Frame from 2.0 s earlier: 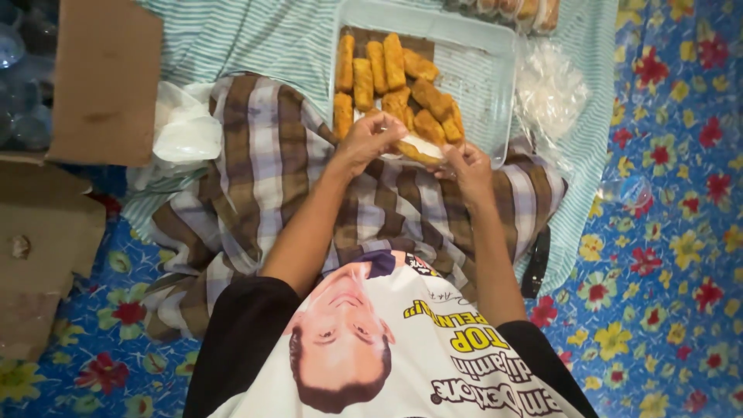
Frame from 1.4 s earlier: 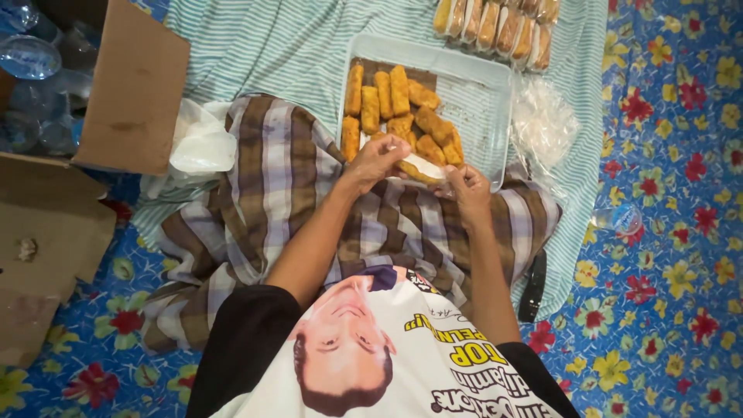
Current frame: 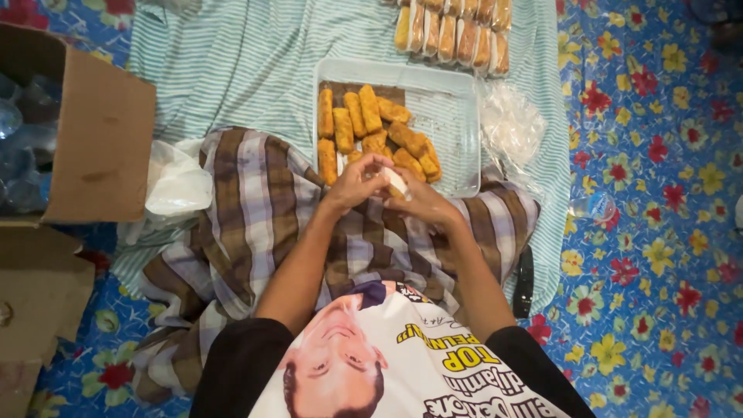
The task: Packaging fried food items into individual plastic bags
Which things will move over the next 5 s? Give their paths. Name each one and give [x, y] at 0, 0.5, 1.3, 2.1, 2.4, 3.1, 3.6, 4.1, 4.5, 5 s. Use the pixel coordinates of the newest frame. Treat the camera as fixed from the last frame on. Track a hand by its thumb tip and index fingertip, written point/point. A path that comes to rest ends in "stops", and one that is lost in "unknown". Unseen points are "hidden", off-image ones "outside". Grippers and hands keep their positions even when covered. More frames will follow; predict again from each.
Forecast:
fried roll in white liner and clear plastic bag: [394, 182] [404, 180] [398, 185] [422, 164] [442, 161] [444, 165] [449, 164] [442, 161] stops
left hand: [390, 177]/[391, 159] [376, 153]/[376, 138] [381, 158]/[384, 160] [382, 159]/[384, 156] [417, 197]/[414, 171] [412, 188]/[413, 183] [427, 197]/[420, 176] [411, 176]/[407, 177] [409, 177]/[396, 156] [410, 182]/[408, 170]
right hand: [385, 203]/[389, 167] [392, 183]/[389, 172] [391, 188]/[379, 185] [421, 156]/[411, 149] [446, 149]/[439, 144] [448, 152]/[444, 149] [452, 151]/[449, 148] [430, 171]/[448, 141] [413, 178]/[448, 140] [410, 180]/[455, 141]

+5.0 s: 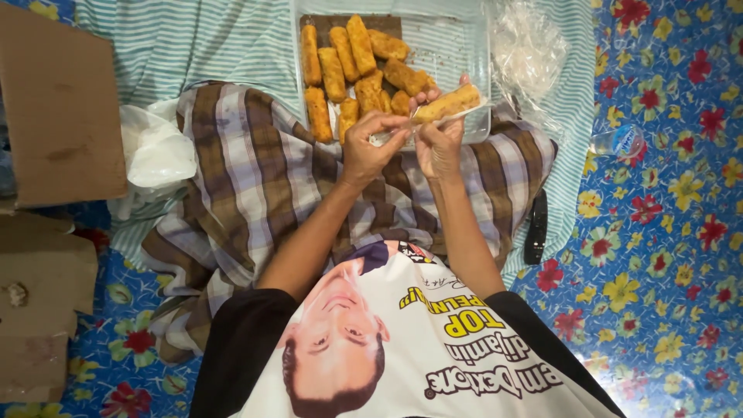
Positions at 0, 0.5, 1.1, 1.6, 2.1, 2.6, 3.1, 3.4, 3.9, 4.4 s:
fried roll in white liner and clear plastic bag: [447, 106] [451, 107] [439, 113] [431, 119] [419, 141] [411, 136] [406, 130] [404, 135] [407, 139] [406, 146]
left hand: [411, 133]/[407, 118] [422, 142]/[419, 138] [416, 145]/[411, 135] [415, 138]/[403, 143] [416, 148]/[400, 147] [400, 120]/[388, 123] [391, 112]/[397, 102] [389, 123]/[401, 110] [391, 129]/[404, 114] [386, 125]/[389, 121]
right hand: [412, 129]/[462, 79] [450, 103]/[463, 81] [449, 100]/[433, 86] [432, 110]/[416, 103] [415, 131]/[404, 130] [405, 129]/[394, 130] [383, 158]/[391, 146] [376, 168]/[387, 149] [387, 166]/[393, 152] [386, 174]/[390, 155]

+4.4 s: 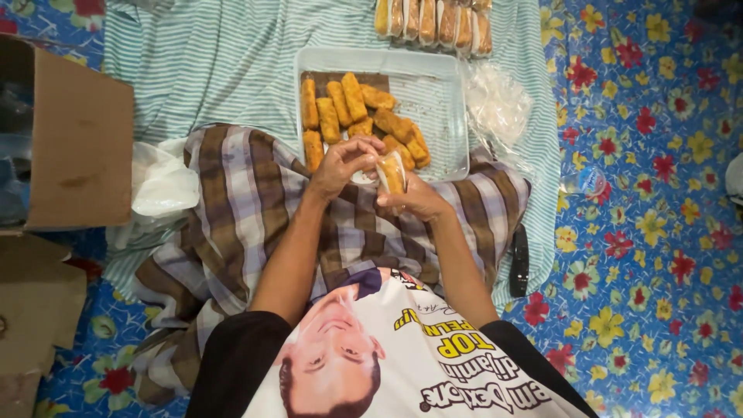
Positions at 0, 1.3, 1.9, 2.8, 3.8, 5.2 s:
fried roll in white liner and clear plastic bag: [392, 176] [393, 179] [388, 186] [381, 196] [377, 195] [394, 180]
right hand: [374, 202]/[378, 186] [377, 201]/[381, 187] [372, 215]/[375, 205] [369, 226]/[370, 213] [367, 225]/[369, 213] [379, 200]/[379, 187]

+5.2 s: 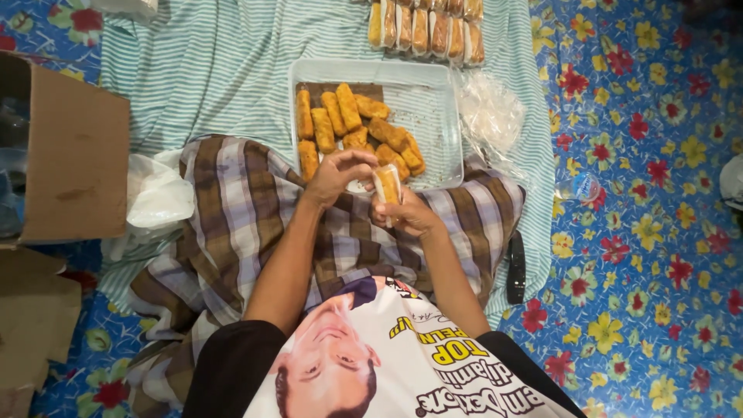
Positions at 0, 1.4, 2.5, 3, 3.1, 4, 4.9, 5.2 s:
fried roll in white liner and clear plastic bag: [389, 189] [386, 189] [386, 181] [380, 192] [378, 196] [375, 200] [383, 188] [381, 188]
left hand: [372, 167]/[373, 158] [371, 160]/[371, 152] [372, 162]/[373, 160] [374, 171]/[377, 154] [377, 179]/[382, 162] [378, 176]/[376, 175] [374, 172]/[374, 168] [364, 156]/[364, 156]
right hand: [375, 210]/[375, 196] [372, 209]/[372, 195] [369, 206]/[372, 191] [368, 224]/[370, 211] [371, 227]/[372, 215] [369, 231]/[369, 218] [372, 212]/[367, 196] [372, 214]/[363, 194]

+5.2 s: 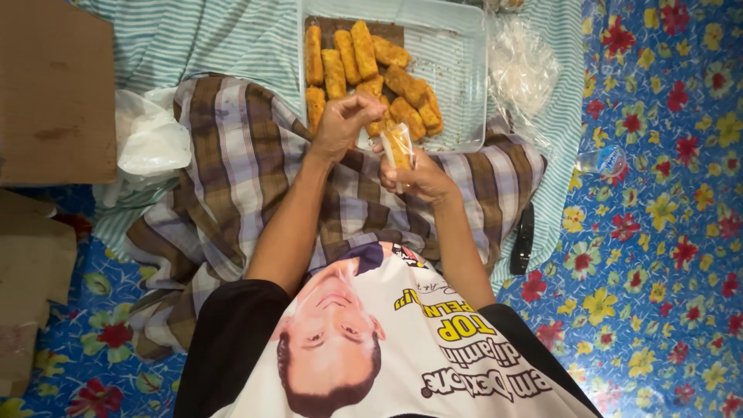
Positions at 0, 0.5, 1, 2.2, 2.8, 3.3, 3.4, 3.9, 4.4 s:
fried roll in white liner and clear plastic bag: [398, 149] [399, 149] [401, 148] [412, 120] [409, 123] [411, 136] stops
left hand: [382, 110]/[381, 110] [391, 123]/[387, 121] [395, 132]/[393, 125] [400, 141]/[398, 115] [399, 143]/[395, 121] [405, 152]/[400, 129] stops
right hand: [386, 177]/[377, 154] [386, 174]/[381, 155] [386, 171]/[384, 159] [409, 111]/[397, 102] [403, 132]/[409, 118] [420, 119]/[425, 112] [427, 113]/[431, 107] [425, 114]/[438, 100] [428, 112]/[442, 99]

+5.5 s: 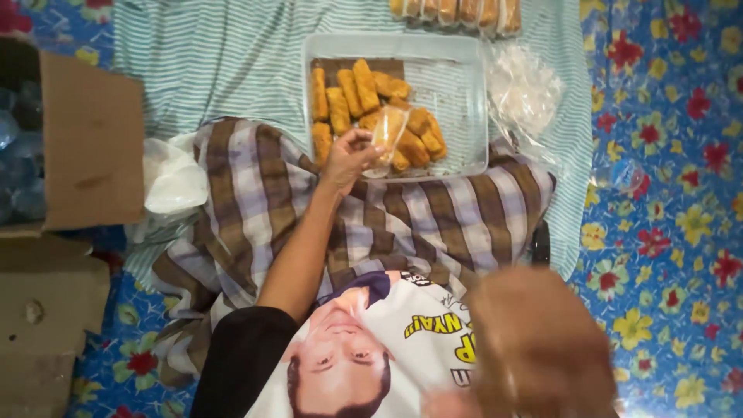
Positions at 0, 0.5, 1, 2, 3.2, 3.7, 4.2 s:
fried roll in white liner and clear plastic bag: [388, 134] [378, 125] [382, 25] outside outside stops
left hand: [382, 148]/[371, 139] [375, 140]/[362, 134] [381, 41]/[372, 35] outside [388, 98]/[378, 93] [381, 164]/[375, 163] [380, 177]/[373, 178]
right hand: [429, 392]/[496, 339] [424, 232]/[487, 268] [480, 177]/[501, 160] [488, 159]/[496, 151] [487, 167]/[503, 157] [471, 180]/[486, 161] [467, 184]/[473, 173]

